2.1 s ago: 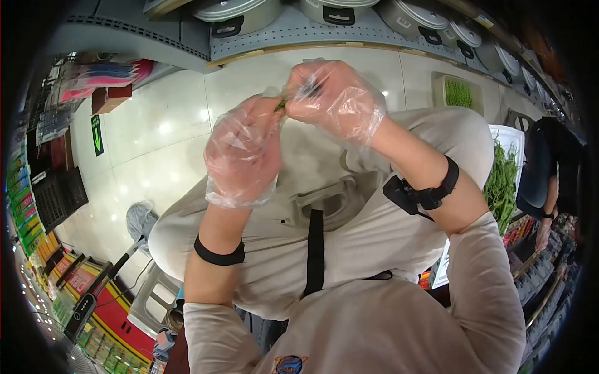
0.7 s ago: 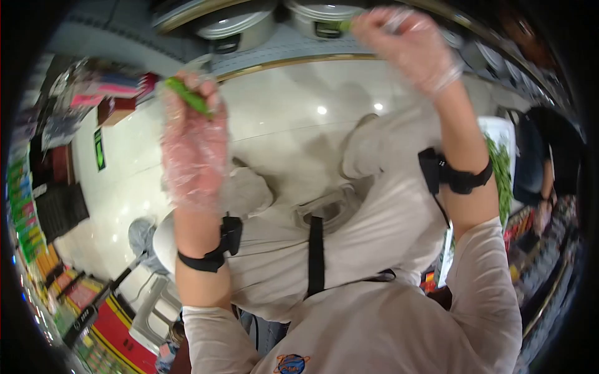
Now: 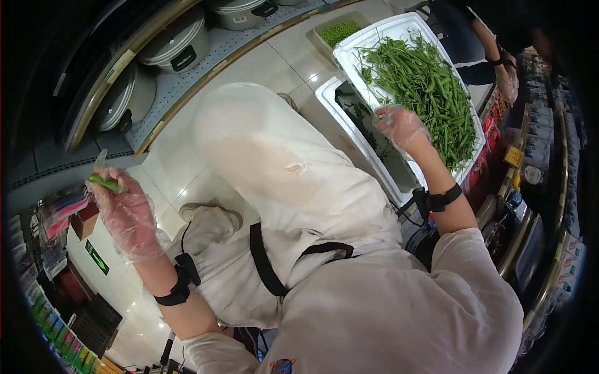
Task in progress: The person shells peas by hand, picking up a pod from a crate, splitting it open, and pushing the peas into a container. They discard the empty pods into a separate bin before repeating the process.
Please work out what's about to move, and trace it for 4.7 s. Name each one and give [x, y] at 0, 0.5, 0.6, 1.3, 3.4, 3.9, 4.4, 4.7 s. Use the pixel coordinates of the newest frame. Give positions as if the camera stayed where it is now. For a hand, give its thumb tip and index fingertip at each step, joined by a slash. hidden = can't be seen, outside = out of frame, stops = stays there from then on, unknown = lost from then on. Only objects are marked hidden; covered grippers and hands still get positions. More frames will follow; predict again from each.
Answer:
green pea pod: [106, 183] [110, 175] [111, 175] [105, 177] hidden hidden hidden [128, 171]
left hand: [94, 190]/[97, 171] [96, 183]/[102, 163] [96, 181]/[102, 159] [90, 184]/[97, 162] unknown
right hand: [380, 123]/[381, 115] [391, 117]/[389, 103] [373, 111]/[366, 100] [310, 87]/[309, 75] unknown

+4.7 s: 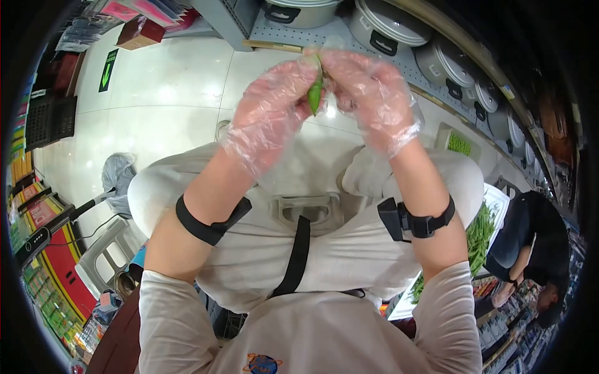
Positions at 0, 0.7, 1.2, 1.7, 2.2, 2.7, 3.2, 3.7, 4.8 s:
green pea pod: [315, 90] [338, 71] [337, 61] [346, 57] [329, 57] [356, 68] [356, 78] [338, 64] [346, 78]
left hand: [309, 65]/[320, 67] [332, 63]/[335, 60] [337, 85]/[332, 62] [340, 79]/[341, 62] [321, 76]/[325, 59] [342, 64]/[355, 57] [336, 69]/[355, 68] [326, 74]/[334, 61] [333, 86]/[332, 70]
right hand: [328, 60]/[316, 67] [344, 58]/[335, 52] [346, 61]/[335, 52] [358, 55]/[343, 44] [343, 59]/[328, 52] [373, 55]/[359, 56] [375, 64]/[368, 45] [346, 99]/[347, 61] [369, 102]/[363, 61]

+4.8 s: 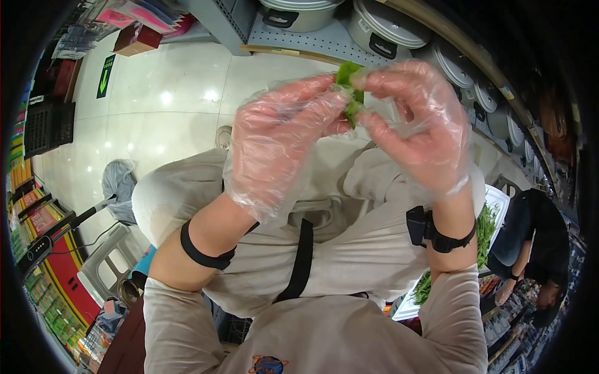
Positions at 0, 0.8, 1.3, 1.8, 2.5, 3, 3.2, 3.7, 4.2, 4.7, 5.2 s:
green pea pod: [350, 91] [365, 103] [483, 179] [505, 158] [479, 153] [471, 152] [471, 153] [472, 146] [479, 147] [498, 169] [513, 198]
left hand: [338, 99]/[335, 81] [357, 106]/[362, 94] [478, 188]/[479, 170] [511, 169]/[502, 156] [481, 156]/[480, 153] [471, 153]/[471, 151] [471, 154]/[469, 147] [470, 148]/[466, 139] [478, 147]/[478, 139] [485, 178]/[487, 159] [510, 193]/[501, 184]
right hand: [373, 115]/[368, 74] [377, 124]/[376, 98] [477, 193]/[491, 173] [501, 167]/[507, 161] [477, 154]/[479, 154] [472, 154]/[474, 156] [472, 158]/[473, 159] [487, 161]/[487, 160] [501, 152]/[496, 158] [507, 183]/[511, 176] [521, 220]/[516, 201]

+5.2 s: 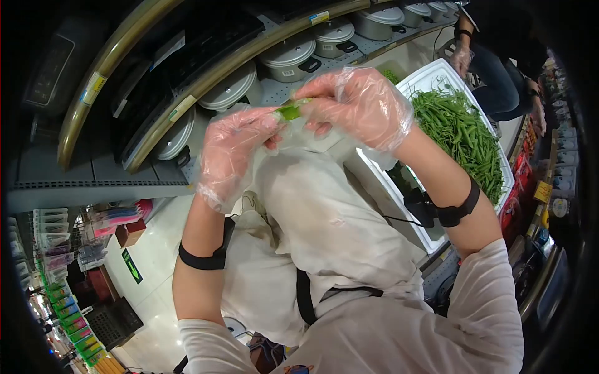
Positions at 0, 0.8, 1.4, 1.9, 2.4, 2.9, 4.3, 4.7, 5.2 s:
green pea pod: [291, 110] [331, 115] [410, 164] hidden hidden hidden hidden hidden hidden
green pea pod: hidden hidden hidden hidden hidden hidden [454, 115] [211, 145] [178, 170]
left hand: [274, 120]/[284, 116] [312, 121]/[317, 119] [333, 128]/[334, 128] [268, 117]/[274, 116] [233, 130]/[240, 128] [216, 149]/[224, 145] [242, 168]/[249, 159] [202, 180]/[207, 163] [177, 187]/[186, 182]
right hand: [309, 109]/[303, 103] [345, 103]/[338, 108] [420, 160]/[417, 161] [418, 184]/[418, 181] [443, 149]/[446, 150] [420, 143]/[428, 142] [452, 126]/[461, 113] [212, 156]/[211, 143] [182, 168]/[177, 159]

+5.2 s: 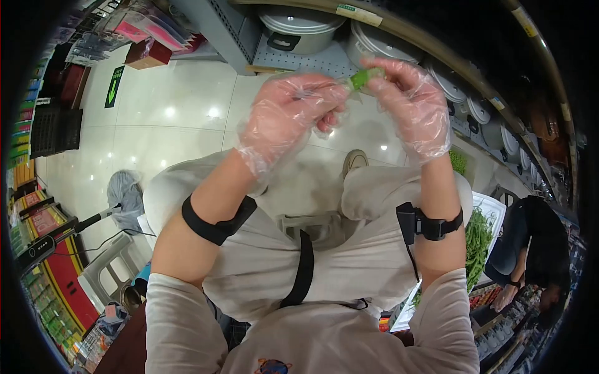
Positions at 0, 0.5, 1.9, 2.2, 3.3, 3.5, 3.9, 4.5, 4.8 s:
green pea pod: [361, 79] [345, 101] [358, 91] [301, 48] [376, 106] [392, 125] [384, 123] [340, 99] [359, 96]
left hand: [345, 94]/[345, 96] [345, 111]/[344, 96] [353, 85]/[352, 82] [274, 37]/[300, 26] [371, 91]/[385, 83] [392, 110]/[400, 101] [386, 106]/[391, 102] [341, 93]/[339, 83] [360, 97]/[357, 89]
right hand: [370, 85]/[366, 66] [362, 106]/[365, 101] [379, 105]/[383, 104] [378, 116]/[384, 112] [464, 241]/[465, 238] [493, 224]/[493, 220] [409, 110]/[398, 107] [348, 98]/[346, 106] [370, 102]/[361, 111]

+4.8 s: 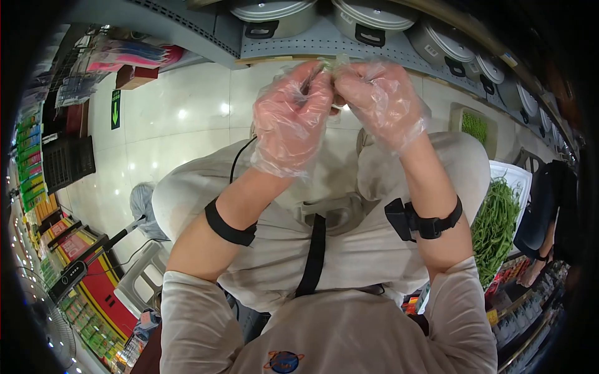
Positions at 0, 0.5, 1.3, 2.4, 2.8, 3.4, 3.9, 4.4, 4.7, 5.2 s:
green pea pod: [329, 77] [330, 89] [329, 86] [337, 95] [343, 96] [337, 108] [330, 114] [330, 112] stops
handful of shelled peas: hidden hidden hidden [334, 90] [343, 98] [347, 107] [342, 108] [327, 105] [326, 106] [376, 82]
left hand: [330, 79]/[329, 69] [321, 78]/[338, 75] [334, 91]/[333, 68] [326, 101]/[333, 74] [330, 108]/[339, 81] [327, 106]/[341, 90] [319, 111]/[337, 102] [309, 108]/[312, 123] [313, 107]/[316, 124] [318, 100]/[334, 94]
right hand: [340, 84]/[337, 94] [343, 88]/[343, 95] [343, 89]/[337, 99] [359, 110]/[349, 79] [360, 118]/[351, 87] [352, 118]/[342, 92] [340, 117]/[332, 89] [327, 117]/[325, 90] [328, 113]/[324, 93] [362, 86]/[361, 81]

